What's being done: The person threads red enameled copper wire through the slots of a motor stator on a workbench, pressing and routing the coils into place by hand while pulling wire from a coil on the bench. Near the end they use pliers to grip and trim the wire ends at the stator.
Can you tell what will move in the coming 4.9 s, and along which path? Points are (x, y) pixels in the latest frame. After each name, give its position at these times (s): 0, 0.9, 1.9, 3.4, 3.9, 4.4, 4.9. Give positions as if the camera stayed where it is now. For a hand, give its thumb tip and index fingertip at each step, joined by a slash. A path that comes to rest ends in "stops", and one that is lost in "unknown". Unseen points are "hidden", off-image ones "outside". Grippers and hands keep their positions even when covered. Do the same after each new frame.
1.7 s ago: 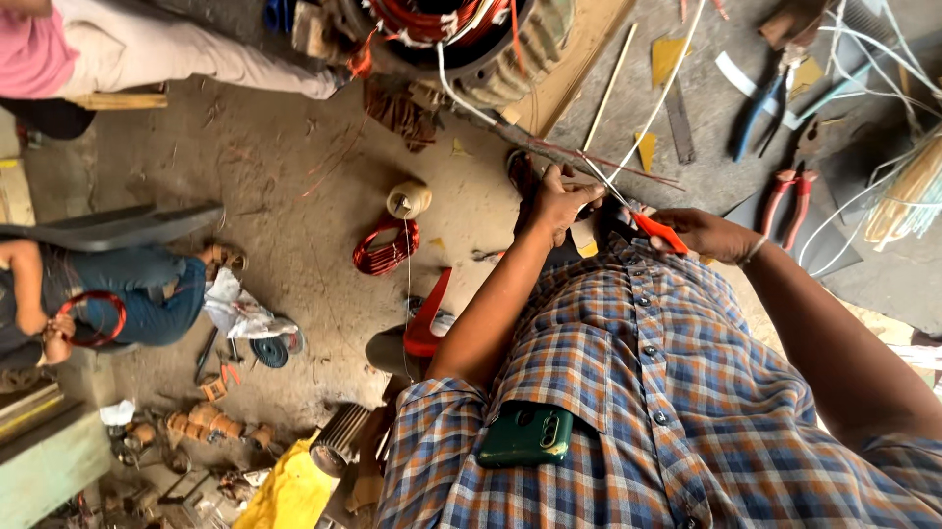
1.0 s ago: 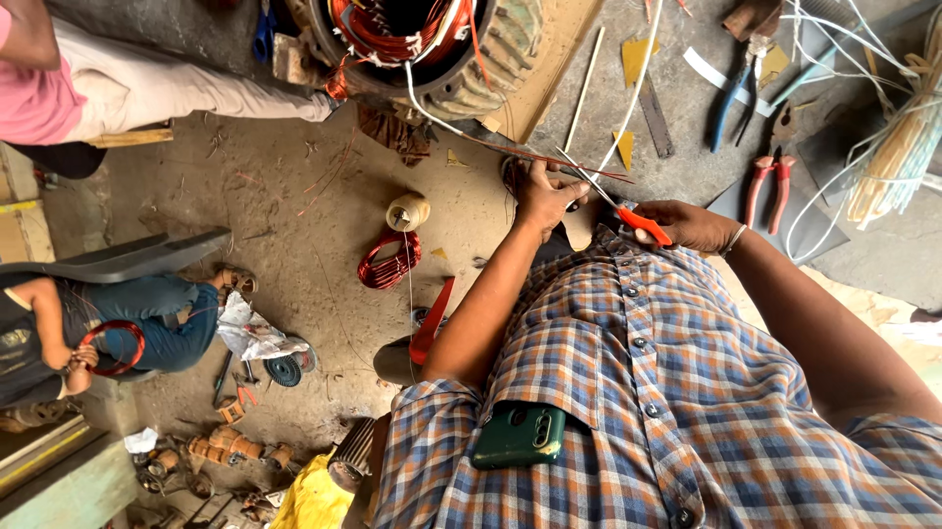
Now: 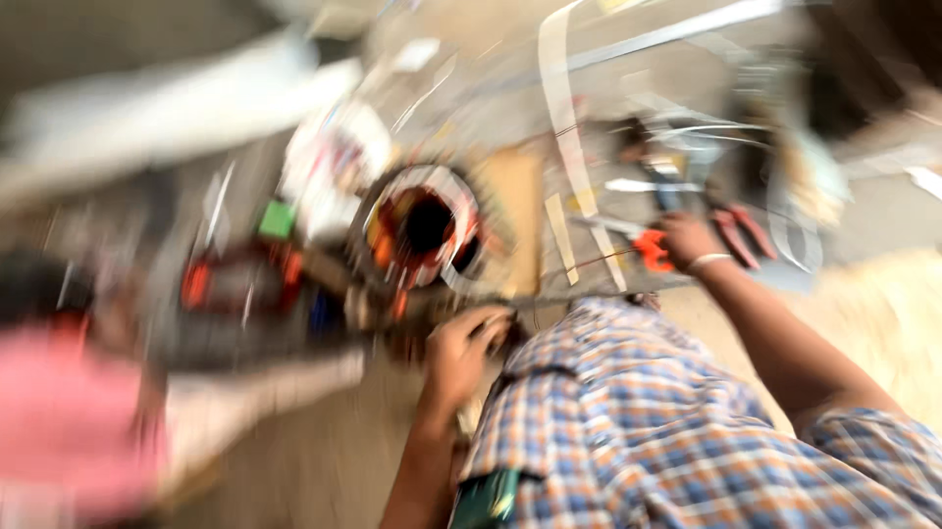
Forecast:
short white sleeve piece: hidden hidden (381, 154) (439, 218) (457, 239) (448, 232) (452, 249)
red copper wire ends: hidden hidden (466, 148) (432, 133) (469, 146) (497, 177) (516, 167)
left hand: (495, 325)/(500, 311) (425, 185)/(423, 167) (394, 186)/(402, 169) (438, 233)/(446, 225) (451, 254)/(450, 240) (446, 242)/(442, 235) (458, 256)/(447, 248)
right hand: (646, 251)/(641, 238) (471, 259)/(484, 221) (421, 206)/(422, 201) (443, 270)/(447, 265) (455, 262)/(459, 252) (453, 256)/(452, 229) (473, 218)/(473, 218)

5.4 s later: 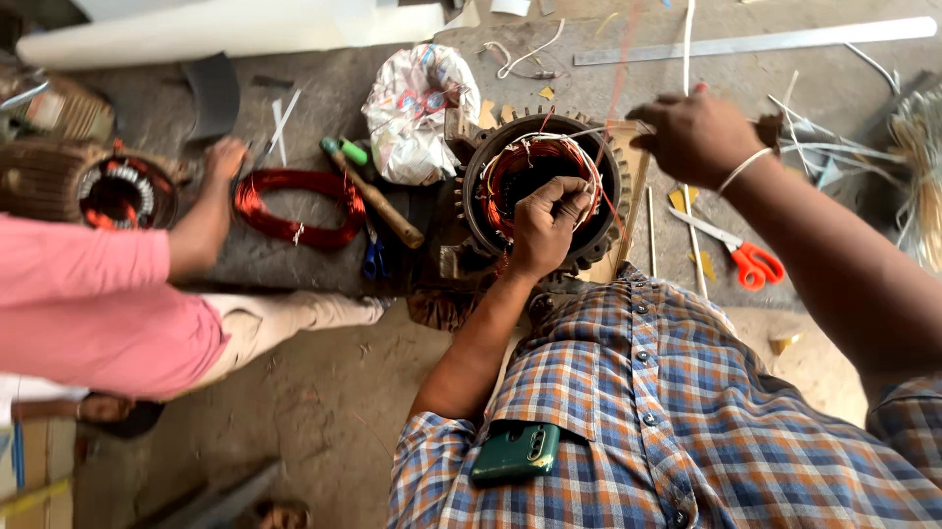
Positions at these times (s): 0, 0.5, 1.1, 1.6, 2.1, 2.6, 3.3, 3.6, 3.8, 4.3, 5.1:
short white sleeve piece: (590, 191) (604, 152) (604, 161) (603, 159) (607, 162) (607, 159) (605, 161) (603, 159) (603, 158) (603, 155) (591, 154)
red copper wire ends: (621, 73) (653, 86) (651, 90) (649, 85) (657, 89) (658, 110) (659, 161) (660, 162) (679, 153) (666, 128) (629, 148)
left hand: (588, 194)/(591, 190) (616, 178)/(610, 173) (613, 176)/(608, 170) (618, 166)/(613, 170) (625, 169)/(619, 178) (627, 170)/(618, 179) (622, 170)/(614, 175) (621, 167)/(612, 176) (620, 167)/(612, 176) (622, 166)/(611, 175) (613, 165)/(606, 174)
right hand: (632, 134)/(633, 120) (630, 168)/(624, 167) (628, 170)/(624, 175) (626, 162)/(626, 171) (634, 164)/(633, 175) (642, 150)/(643, 147) (633, 174)/(631, 165) (633, 176)/(628, 161) (630, 171)/(627, 160) (631, 161)/(636, 175) (626, 167)/(618, 160)

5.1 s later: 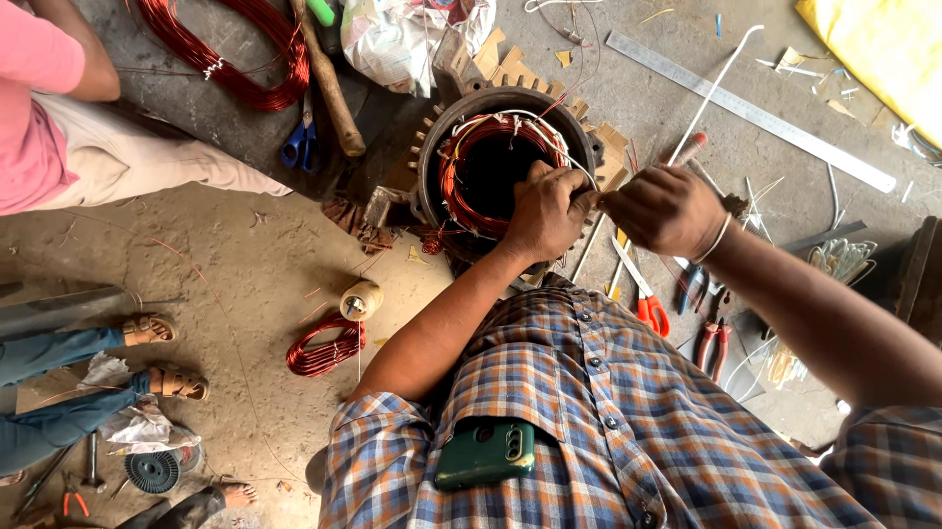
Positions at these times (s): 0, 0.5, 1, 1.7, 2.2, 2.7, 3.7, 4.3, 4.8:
red-handled pliers: (712, 332) (712, 332) (712, 332) (712, 332) (712, 332) (710, 336) (687, 217) (676, 207) (669, 232)
short white sleeve piece: (583, 172) (584, 176) (584, 178) (584, 174) (580, 187) (551, 191) (574, 173) stops
red copper wire ends: (621, 188) (625, 195) (655, 188) (617, 197) (628, 201) (638, 207) (646, 192) (644, 193) (634, 217)
left hand: (598, 196)/(586, 199) (597, 198)/(584, 198) (596, 199)/(585, 198) (598, 201)/(587, 198) (595, 204)/(581, 201) (568, 204)/(555, 205) (599, 189)/(573, 200) stops
right hand: (609, 207)/(606, 197) (640, 204)/(638, 201) (613, 209)/(606, 217) (631, 212)/(621, 197) (706, 208)/(687, 228) (668, 355)/(725, 336) (697, 239)/(684, 185) (690, 233)/(677, 191) (675, 249)/(660, 224)

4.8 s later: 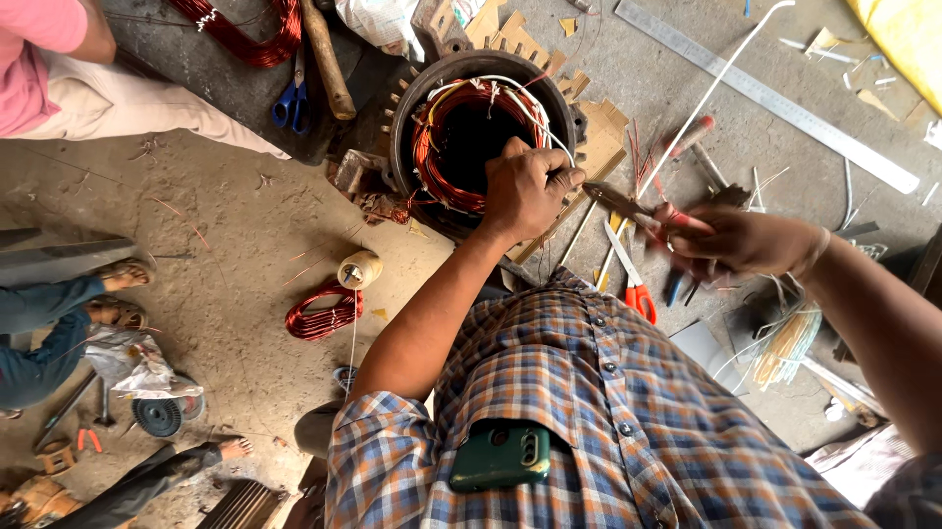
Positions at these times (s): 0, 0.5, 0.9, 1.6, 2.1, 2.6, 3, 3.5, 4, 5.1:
red-handled pliers: (656, 222) (735, 246) (667, 211) (657, 210) (680, 241) (672, 223) (661, 217) (678, 238) (642, 214) (630, 224)
red copper wire ends: (626, 203) (646, 202) (637, 198) (635, 193) (626, 206) (641, 202) (638, 200) (644, 205) (637, 199) (641, 192)
right hand: (669, 240)/(657, 213) (752, 266)/(768, 223) (703, 228)/(696, 192) (678, 220)/(679, 188) (694, 274)/(685, 223) (686, 238)/(701, 211) (692, 230)/(686, 202) (685, 269)/(669, 250) (650, 236)/(670, 195) (620, 242)/(647, 201)

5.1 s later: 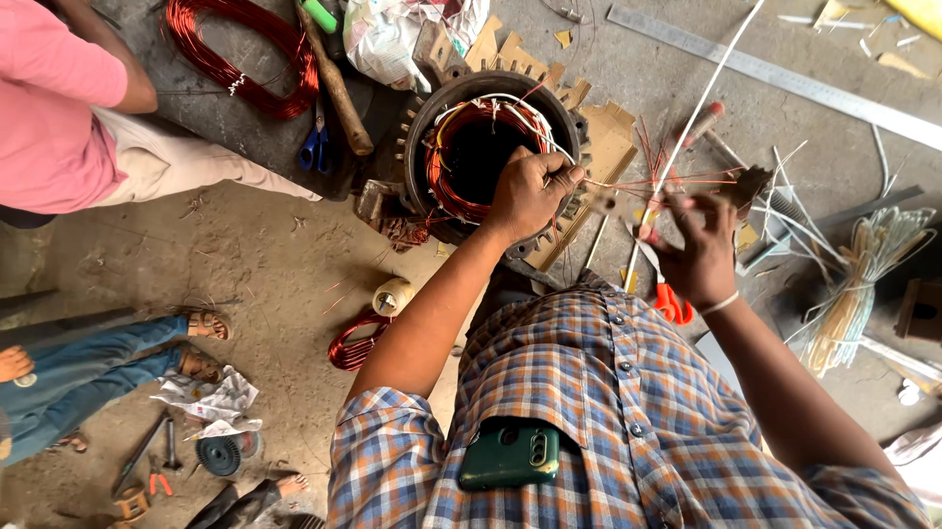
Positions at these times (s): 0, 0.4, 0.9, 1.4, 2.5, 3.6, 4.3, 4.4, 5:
red-handled pliers: (648, 216) (663, 202) (657, 245) (668, 207) (671, 212) (613, 241) (611, 232) (609, 232) (596, 229)
red copper wire ends: (655, 184) (663, 181) (657, 189) (656, 191) (641, 193) (656, 176) (661, 173) (661, 175) (678, 182)
left hand: (584, 172)/(568, 184) (595, 176)/(570, 185) (591, 175)/(565, 190) (590, 175)/(565, 187) (591, 180)/(565, 188) (598, 194)/(598, 180) (608, 170)/(621, 154) (631, 162)/(642, 142) (630, 170)/(654, 159)
right hand: (643, 238)/(664, 193) (673, 216)/(683, 180) (663, 272)/(659, 219) (670, 225)/(676, 189) (683, 231)/(682, 202) (588, 262)/(589, 245) (603, 237)/(580, 249) (595, 232)/(572, 251) (567, 221)/(568, 243)

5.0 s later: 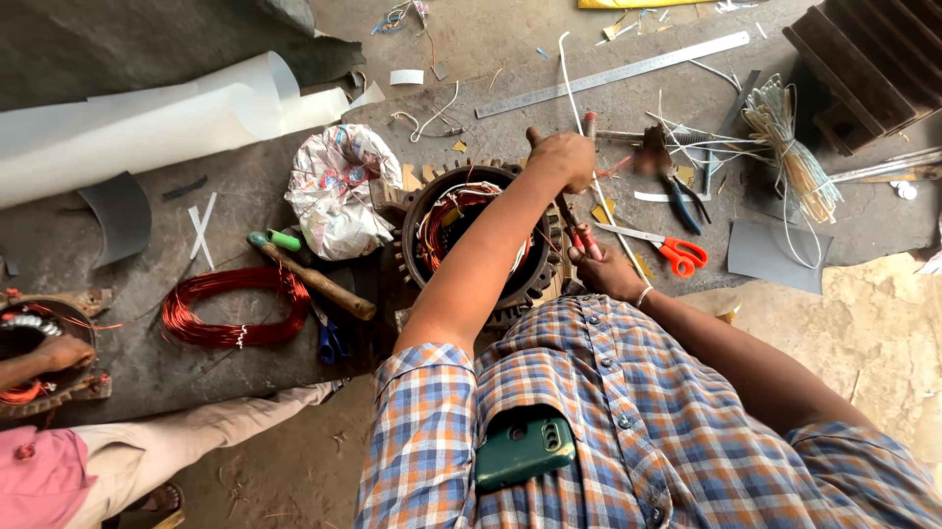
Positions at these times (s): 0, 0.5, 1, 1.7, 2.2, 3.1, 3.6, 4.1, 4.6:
red-handled pliers: (580, 234) (654, 251) (740, 257) (625, 189) (599, 185) (615, 193) (614, 175) (603, 182) (616, 198)
red copper wire ends: (606, 165) (575, 105) hidden hidden hidden hidden hidden hidden hidden
left hand: (569, 180)/(578, 165) (600, 144)/(593, 138) (623, 88)/(610, 97) (524, 206)/(523, 212) (537, 208)/(531, 210) (542, 203)/(537, 207) (546, 203)/(541, 213) stops
right hand: (555, 243)/(569, 260) (633, 262)/(628, 271) (721, 264)/(715, 270) (638, 207)/(623, 166) (624, 191)/(596, 162) (639, 180)/(632, 202) (635, 186)/(609, 147) (631, 174)/(603, 152) (649, 202)/(649, 207)

